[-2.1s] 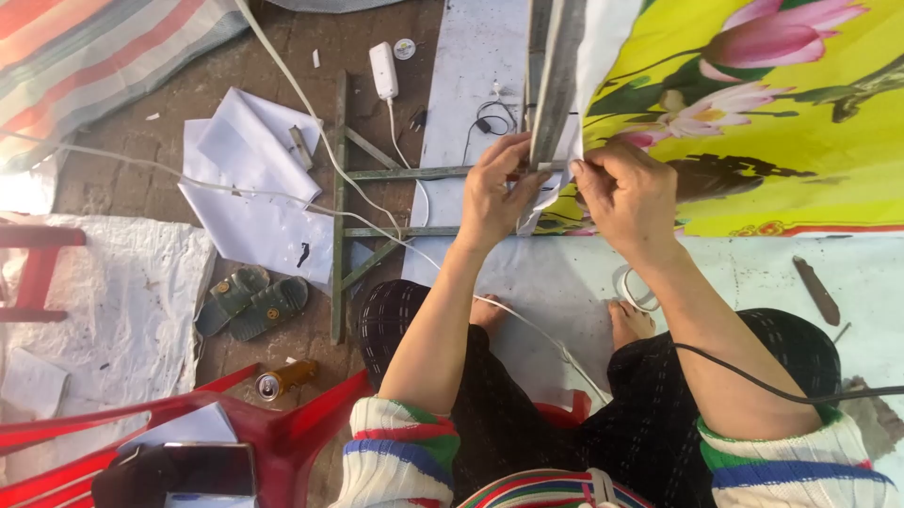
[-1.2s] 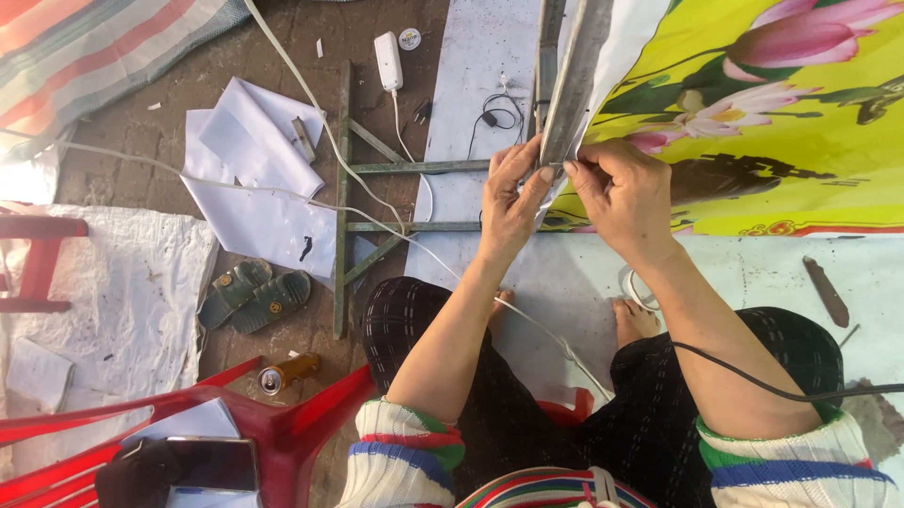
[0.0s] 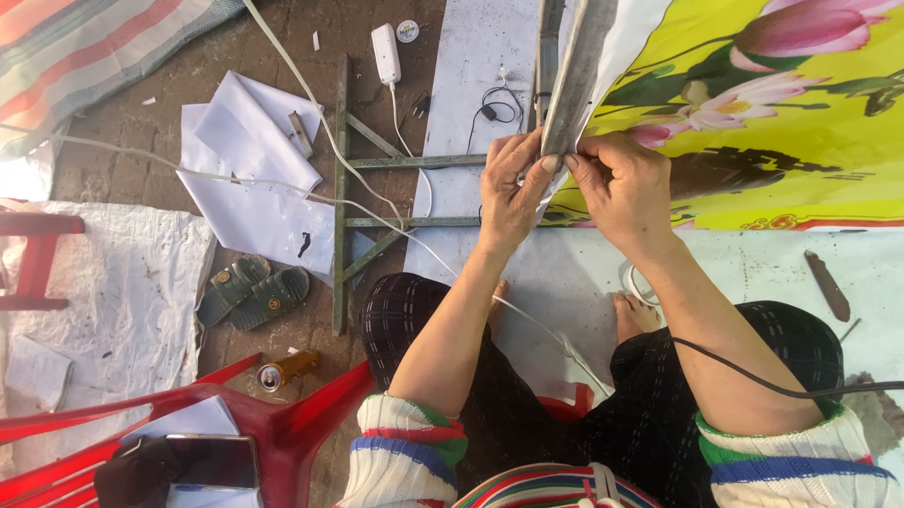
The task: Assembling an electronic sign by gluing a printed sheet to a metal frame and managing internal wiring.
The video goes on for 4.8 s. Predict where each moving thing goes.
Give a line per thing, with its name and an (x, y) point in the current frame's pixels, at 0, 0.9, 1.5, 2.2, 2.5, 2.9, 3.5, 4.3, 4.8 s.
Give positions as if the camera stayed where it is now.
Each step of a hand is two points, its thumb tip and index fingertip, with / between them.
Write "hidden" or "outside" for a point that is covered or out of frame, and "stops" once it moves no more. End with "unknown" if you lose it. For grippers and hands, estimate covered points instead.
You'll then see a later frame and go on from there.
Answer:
yellow lotus-print sheet: (740, 113) (740, 121) (698, 143) (682, 156) (679, 157) (679, 157) (676, 159) (678, 161) (671, 157)
left hand: (558, 161)/(552, 125) (543, 175)/(535, 118) (548, 181)/(544, 149) (546, 178)/(543, 147) (548, 177)/(542, 147) (550, 178)/(544, 145) (549, 181)/(546, 144) (552, 181)/(545, 142) (541, 203)/(533, 181)
right hand: (567, 151)/(577, 156) (585, 163)/(587, 169) (567, 183)/(567, 178) (561, 181)/(562, 179) (559, 180)/(560, 178) (562, 181)/(562, 178) (558, 165)/(572, 170) (564, 164)/(572, 168) (564, 155)/(579, 164)

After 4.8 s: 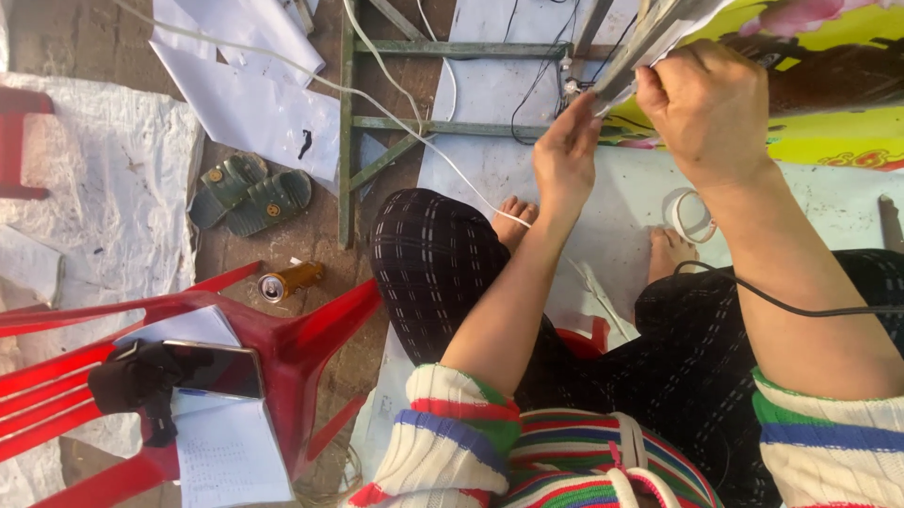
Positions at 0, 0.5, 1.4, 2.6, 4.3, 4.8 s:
yellow lotus-print sheet: (805, 78) (787, 84) (786, 92) (791, 116) hidden (761, 129)
left hand: (595, 126)/(589, 97) (598, 109)/(595, 87) (599, 83)/(597, 71) (609, 73)/(609, 56) (599, 79)/(610, 91) (599, 78)/(605, 105)
right hand: (648, 63)/(668, 77) (638, 62)/(656, 74) (627, 61)/(634, 62) (651, 80)/(654, 74) unknown

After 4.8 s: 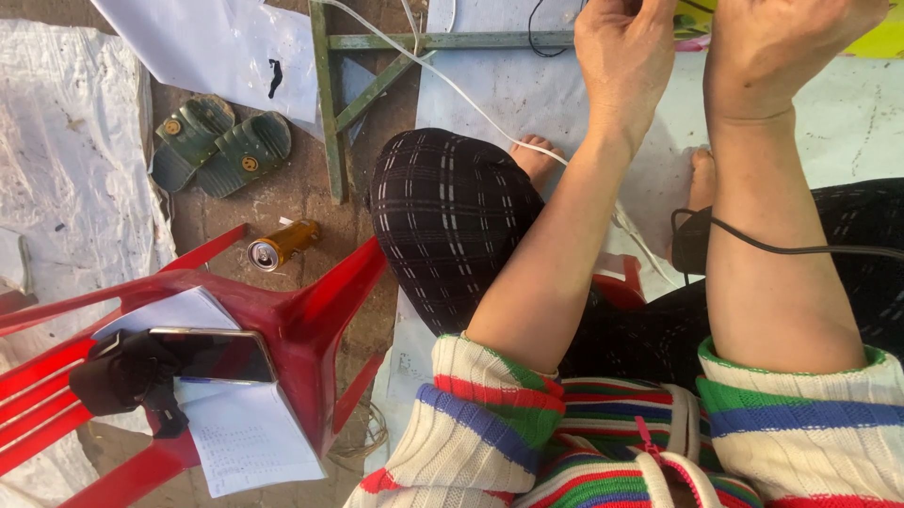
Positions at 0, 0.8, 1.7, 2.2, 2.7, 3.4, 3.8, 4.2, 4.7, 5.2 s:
yellow lotus-print sheet: (876, 40) (704, 23) (705, 25) (739, 34) outside outside outside outside outside outside
left hand: outside/(666, 16) outside/(672, 22) outside/(663, 18) outside/(678, 8) outside/(697, 2) outside (678, 18)/(647, 18) outside outside outside
right hand: outside/(796, 18) (806, 83)/(824, 109) (808, 94)/(820, 107) (798, 44)/(803, 55) outside (804, 2)/outside (815, 19)/outside outside outside outside

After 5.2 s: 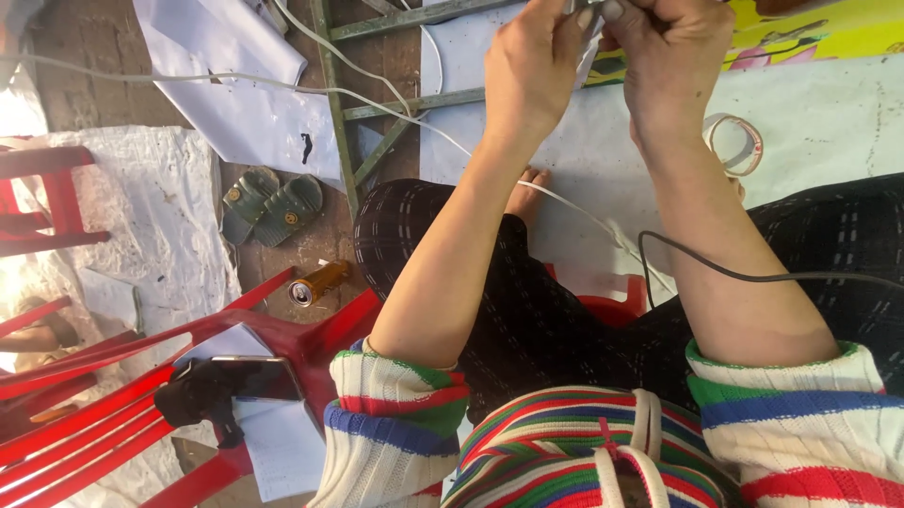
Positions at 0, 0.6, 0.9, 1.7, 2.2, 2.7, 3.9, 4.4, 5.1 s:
yellow lotus-print sheet: (805, 31) (846, 19) (850, 18) outside outside outside outside outside outside
left hand: (572, 26)/(570, 21) (581, 21)/(567, 18) (587, 17)/outside (584, 12)/outside outside (600, 3)/outside outside (157, 58)/(141, 41) (579, 45)/(598, 27)
right hand: (605, 9)/(605, 2) (610, 4)/(608, 9) (611, 1)/(608, 15) outside outside/(604, 5) outside/(631, 3) (654, 21)/(655, 12) (655, 39)/(653, 33) (613, 63)/(657, 54)

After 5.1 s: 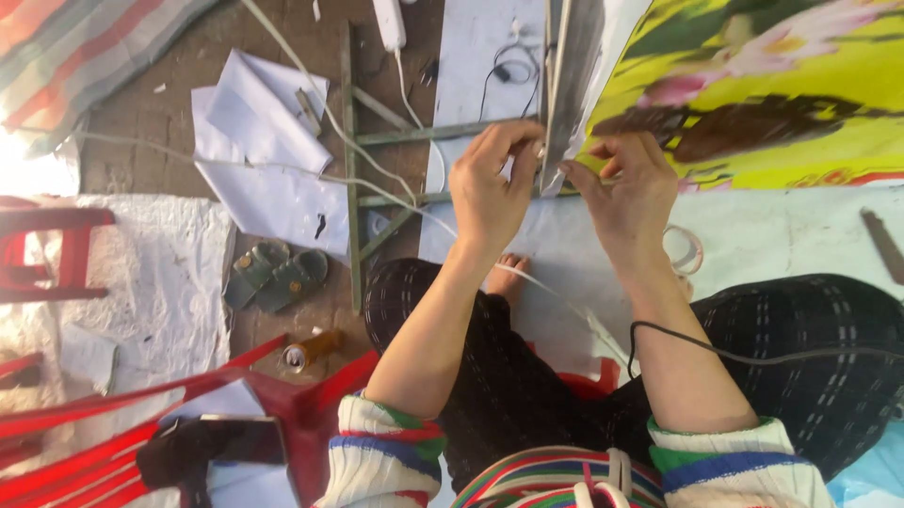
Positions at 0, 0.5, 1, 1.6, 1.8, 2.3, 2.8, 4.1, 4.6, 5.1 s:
left hand: (534, 144)/(544, 134) (569, 134)/(559, 134) (541, 139)/(533, 131) (544, 137)/(528, 119) (550, 121)/(524, 115) (532, 117)/(523, 115) (534, 115)/(518, 123) (550, 151)/(542, 148) (548, 150)/(540, 152) (547, 142)/(537, 145)
right hand: (560, 159)/(589, 155) (588, 142)/(600, 140) (540, 64)/(515, 63) outside/(555, 9) outside/(541, 20) outside/(530, 28) (499, 13)/(528, 57) (513, 48)/(537, 75) (507, 107)/(515, 110) (513, 90)/(529, 105)

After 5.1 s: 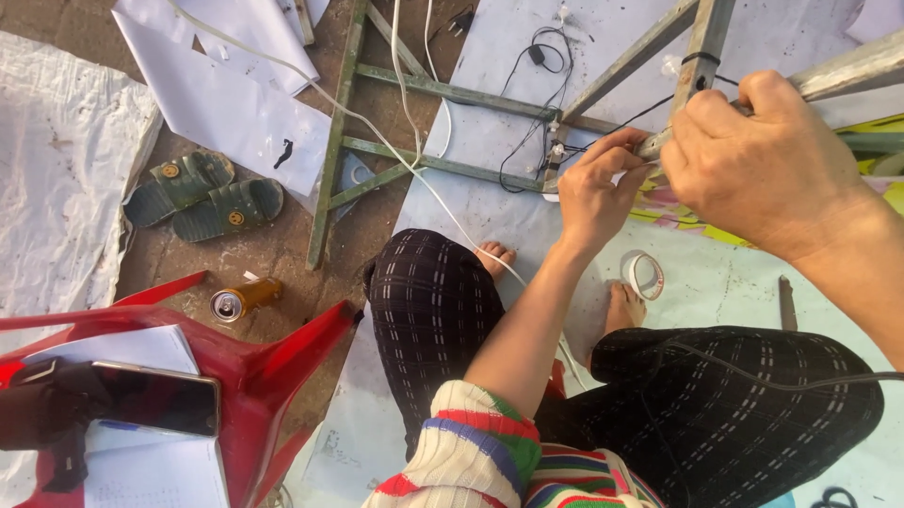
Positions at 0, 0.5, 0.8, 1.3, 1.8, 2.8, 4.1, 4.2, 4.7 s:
yellow lotus-print sheet: (869, 183) (869, 183) (869, 183) (869, 183) (869, 183) outside outside outside outside
left hand: (643, 172)/(636, 171) (640, 170)/(631, 171) (637, 166)/(627, 167) (634, 165)/(621, 167) (648, 168)/(631, 166) (659, 196)/(670, 126) (647, 192)/(652, 132) (641, 189)/(644, 140) (857, 114)/(848, 79)
right hand: (699, 114)/(709, 137) (692, 107)/(706, 135) (681, 101)/(702, 129) (676, 99)/(689, 114) (639, 204)/(645, 212) (633, 184)/(647, 219) (714, 168)/(756, 196) (722, 161)/(779, 190) outside

